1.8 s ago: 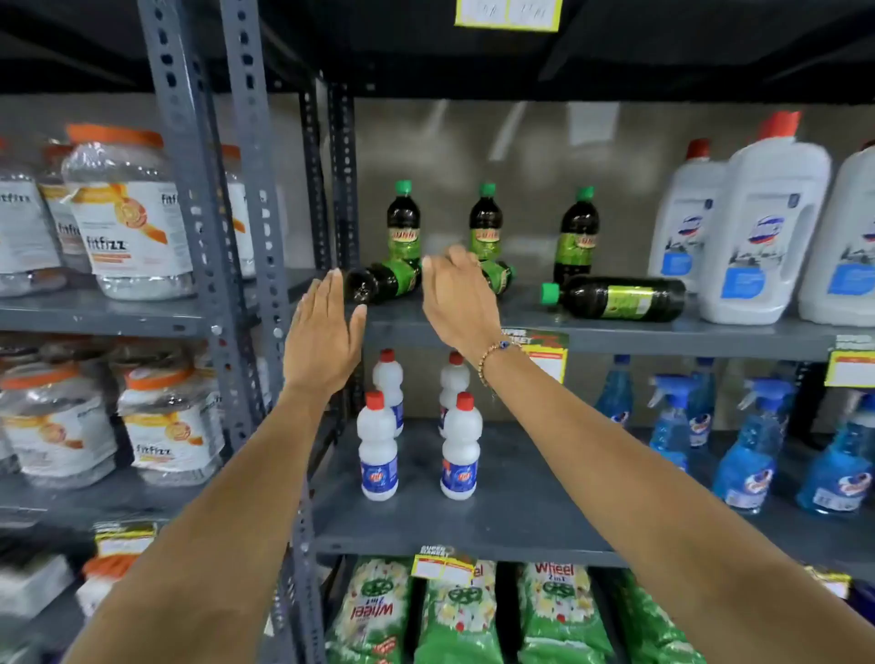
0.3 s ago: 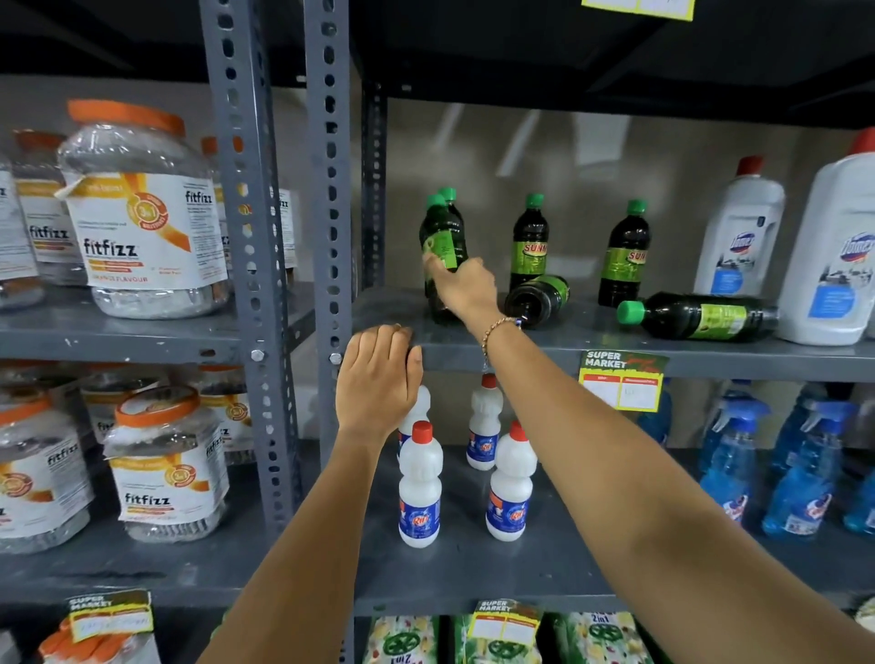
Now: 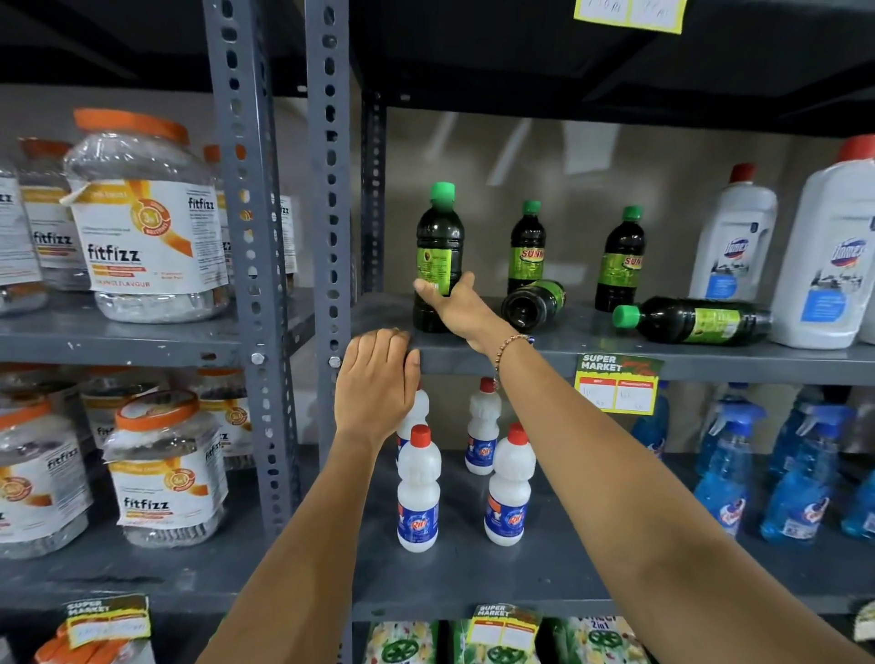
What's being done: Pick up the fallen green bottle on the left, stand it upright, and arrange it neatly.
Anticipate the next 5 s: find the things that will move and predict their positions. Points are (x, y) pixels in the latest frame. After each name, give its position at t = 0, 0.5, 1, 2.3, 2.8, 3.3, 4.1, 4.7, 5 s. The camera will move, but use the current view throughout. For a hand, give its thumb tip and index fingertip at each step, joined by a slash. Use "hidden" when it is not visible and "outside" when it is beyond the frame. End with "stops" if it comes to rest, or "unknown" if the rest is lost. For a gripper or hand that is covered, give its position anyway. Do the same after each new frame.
left hand: (411, 344)/(395, 339) (409, 345)/(396, 341) (410, 344)/(395, 340) (409, 347)/(397, 343) (411, 348)/(400, 345) (431, 306)/(412, 296) (441, 324)/(424, 296) (432, 315)/(419, 311) (471, 311)/(468, 326)
right hand: (415, 284)/(447, 284) (420, 311)/(458, 284) (421, 310)/(472, 279) (425, 316)/(467, 293) (422, 321)/(467, 296) (435, 317)/(463, 301) (445, 320)/(453, 307) (453, 323)/(458, 304) (538, 274)/(526, 283)

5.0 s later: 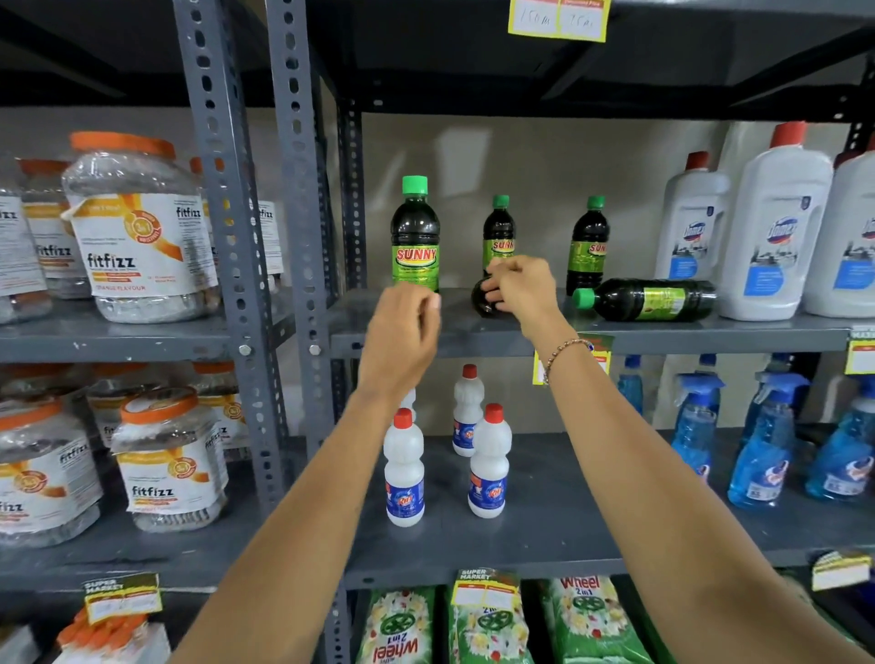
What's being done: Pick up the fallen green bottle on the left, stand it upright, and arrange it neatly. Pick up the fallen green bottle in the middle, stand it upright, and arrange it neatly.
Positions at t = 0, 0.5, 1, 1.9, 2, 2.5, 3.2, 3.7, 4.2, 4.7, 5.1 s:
dark green Sunny bottle: (492, 294) (508, 293) (508, 294) (518, 263) (518, 256) stops
left hand: (430, 298)/(429, 311) (501, 337)/(484, 326) stops
right hand: (495, 263)/(485, 271) (518, 278)/(527, 284) (484, 264)/(531, 269) (501, 263)/(526, 274) (498, 263)/(523, 273) (504, 283)/(521, 274) (501, 295)/(543, 266) (500, 299)/(542, 268) (499, 299)/(542, 274) stops

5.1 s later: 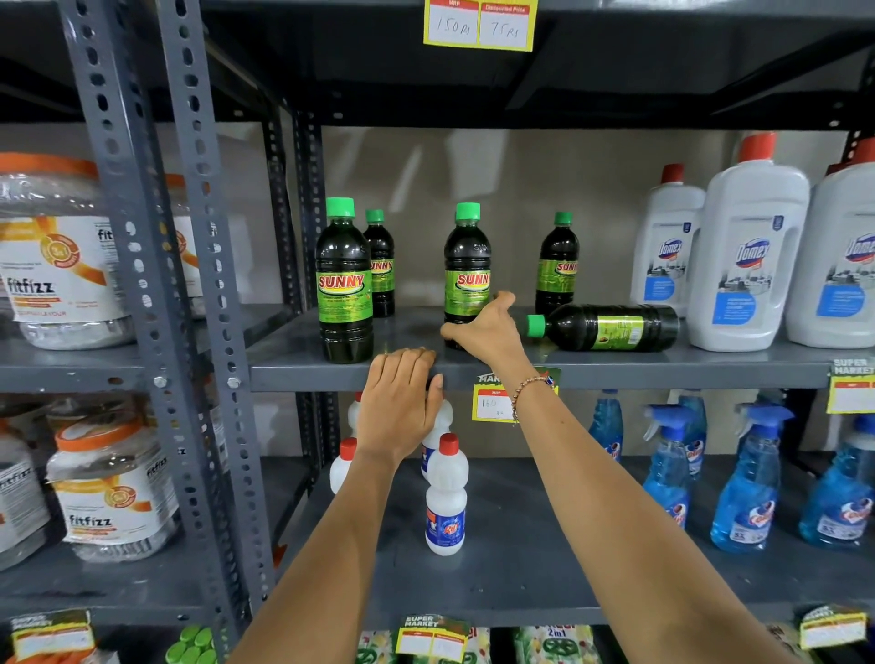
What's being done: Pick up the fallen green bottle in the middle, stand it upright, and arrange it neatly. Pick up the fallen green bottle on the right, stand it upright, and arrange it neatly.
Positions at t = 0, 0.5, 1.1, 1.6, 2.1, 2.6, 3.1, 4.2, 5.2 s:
dark green Sunny bottle: (607, 327) (607, 327) (607, 327) (607, 327) (607, 327) (607, 327) (607, 327) (602, 309) (613, 282)
left hand: (434, 373)/(424, 358) (438, 376)/(426, 360) (467, 339)/(444, 313) (471, 344)/(457, 323) (478, 350)/(454, 322) (476, 353)/(452, 324) (444, 308)/(439, 313) (566, 355)/(549, 367) (563, 357)/(549, 364)
right hand: (444, 331)/(489, 303) (439, 332)/(493, 307) (465, 330)/(475, 318) (470, 331)/(479, 319) (474, 336)/(490, 320) (474, 338)/(491, 316) (490, 322)/(503, 314) (595, 329)/(602, 293) (593, 330)/(610, 300)

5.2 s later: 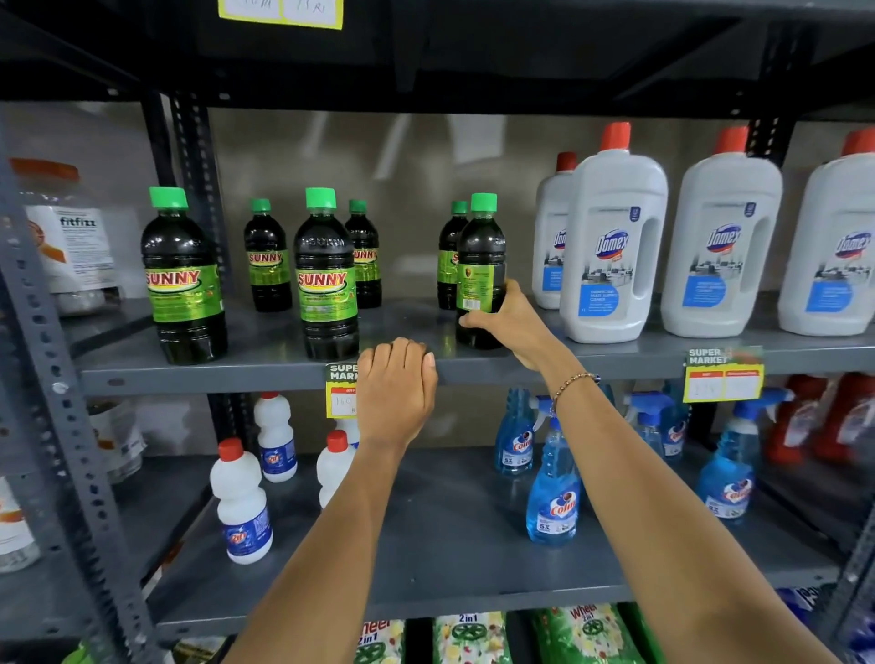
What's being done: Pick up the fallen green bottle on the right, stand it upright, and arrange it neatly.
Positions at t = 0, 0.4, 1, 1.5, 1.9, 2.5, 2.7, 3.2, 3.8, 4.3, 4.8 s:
left hand: (420, 352)/(413, 359) (420, 353)/(413, 358) (421, 353)/(413, 357) (420, 353)/(413, 358) (420, 353)/(413, 358) (421, 354)/(414, 358) (420, 353)/(413, 358) (420, 353)/(415, 356) (416, 325)/(410, 338) (461, 327)/(456, 308) (463, 331)/(455, 310)
right hand: (458, 323)/(483, 292) (457, 330)/(484, 288) (451, 339)/(479, 298) (447, 338)/(463, 313) (445, 344)/(461, 316) (461, 346)/(465, 313) (451, 337)/(463, 310) (455, 342)/(473, 306) (461, 332)/(463, 307) (480, 337)/(475, 311) (481, 338)/(473, 313)

